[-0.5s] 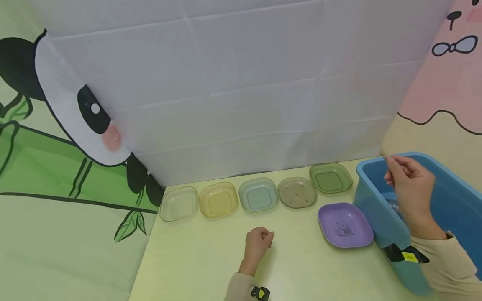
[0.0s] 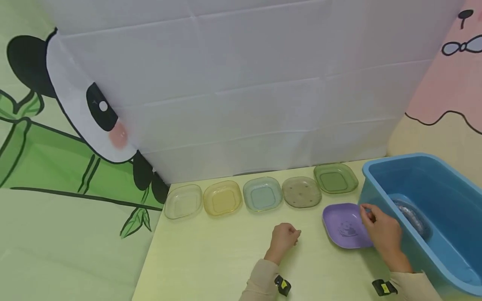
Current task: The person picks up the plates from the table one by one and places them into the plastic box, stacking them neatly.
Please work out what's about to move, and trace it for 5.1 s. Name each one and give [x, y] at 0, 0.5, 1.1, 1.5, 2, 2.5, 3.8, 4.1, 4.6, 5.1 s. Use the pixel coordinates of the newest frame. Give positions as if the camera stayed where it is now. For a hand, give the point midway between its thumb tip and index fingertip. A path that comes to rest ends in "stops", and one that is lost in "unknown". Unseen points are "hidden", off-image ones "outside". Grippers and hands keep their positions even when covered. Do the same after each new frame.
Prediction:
purple panda plate: [349, 226] [349, 226] [348, 225] [348, 226] [338, 221] [309, 212] [288, 213] [288, 217] [287, 213] [287, 186]
left hand: [293, 233] [321, 232] [322, 233] [320, 234] [307, 228] [278, 219] [257, 219] stops
right hand: [354, 206] [350, 213] [350, 218] [352, 219] [351, 217] [342, 216] [306, 214] [302, 219] [304, 213] [305, 185]

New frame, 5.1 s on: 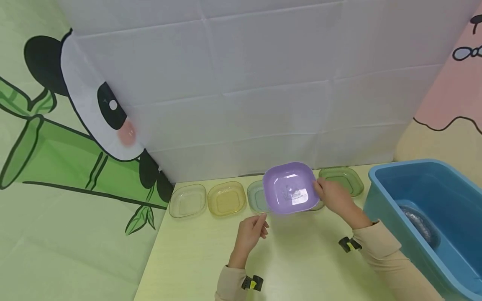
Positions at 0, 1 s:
purple panda plate: [291, 188] [333, 141]
right hand: [310, 188] [355, 145]

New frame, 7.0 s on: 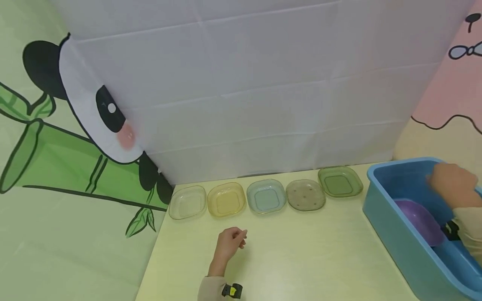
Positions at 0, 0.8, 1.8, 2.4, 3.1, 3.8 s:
left hand: [239, 234] [211, 244] [186, 216] [184, 219] [181, 216] [175, 222]
right hand: [425, 177] [330, 178] [329, 221] [337, 232] [336, 239] [332, 241]

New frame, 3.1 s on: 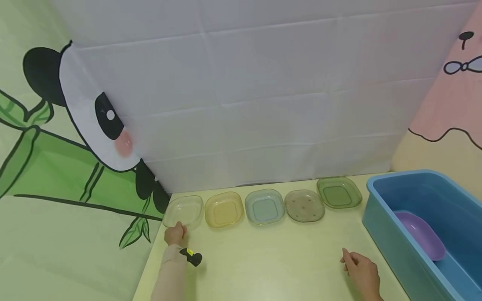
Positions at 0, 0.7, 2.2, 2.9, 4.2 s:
clear plate with yellowish rim: [183, 213] [188, 213] [289, 235] [290, 241] [288, 245]
left hand: [176, 226] [170, 232] [254, 241] [256, 246] [253, 251]
right hand: [335, 254] [331, 256] [320, 249] [312, 251] [308, 252]

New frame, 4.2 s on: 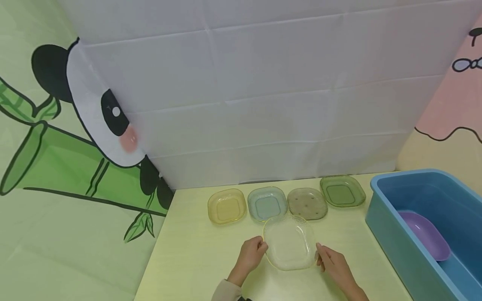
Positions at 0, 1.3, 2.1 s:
clear plate with yellowish rim: [290, 242] [305, 219] [375, 177]
left hand: [255, 248] [250, 251] [243, 258]
right hand: [309, 251] [325, 232] [406, 196]

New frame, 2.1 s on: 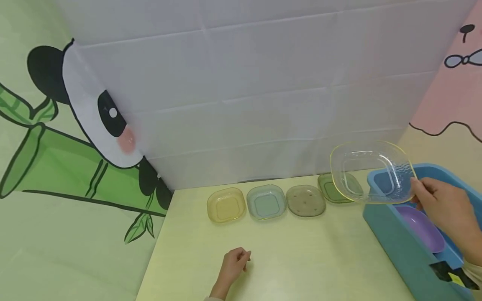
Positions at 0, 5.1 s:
left hand: [244, 255] [235, 269]

